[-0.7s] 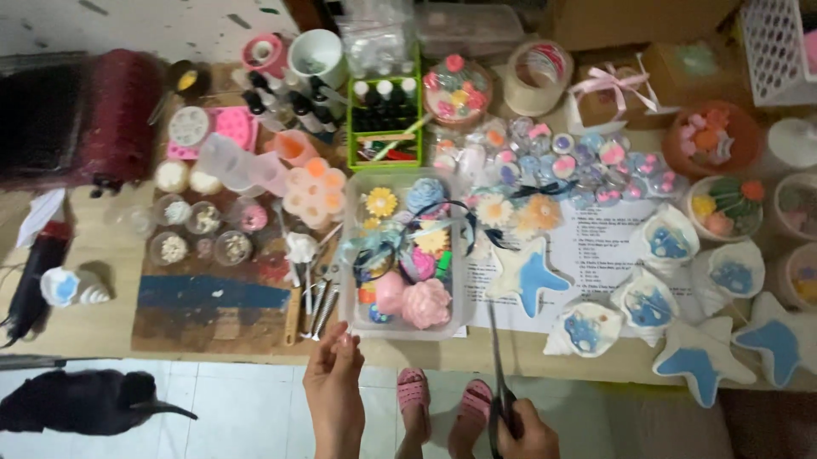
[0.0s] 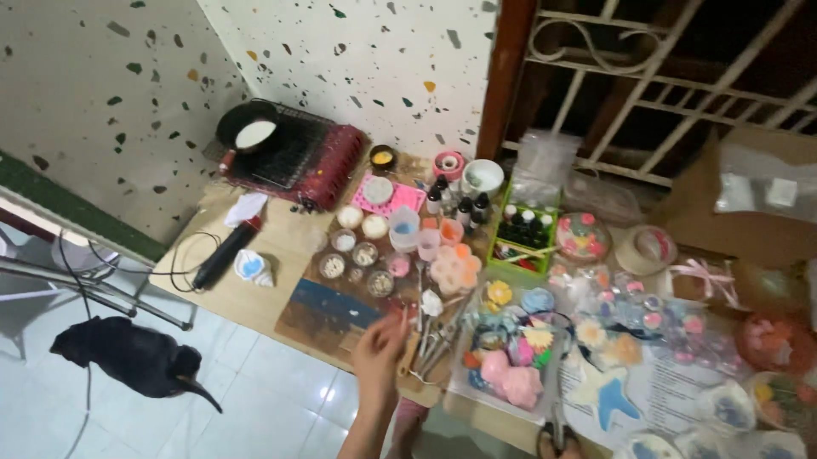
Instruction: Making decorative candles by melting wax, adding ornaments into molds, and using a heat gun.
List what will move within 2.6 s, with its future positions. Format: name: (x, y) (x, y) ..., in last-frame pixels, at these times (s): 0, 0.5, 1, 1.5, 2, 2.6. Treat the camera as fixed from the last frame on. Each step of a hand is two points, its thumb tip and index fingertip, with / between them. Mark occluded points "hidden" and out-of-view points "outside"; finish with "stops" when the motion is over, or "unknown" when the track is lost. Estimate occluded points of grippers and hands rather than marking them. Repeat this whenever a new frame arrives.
white conch shell candle with blue wax: (648, 449) (648, 449) (648, 449) (666, 456) outside outside
left hand: (401, 329)/(396, 320) (432, 155)/(428, 149) (430, 155)/(431, 156) (437, 221)/(424, 200) (670, 385)/(703, 400) (764, 433)/outside

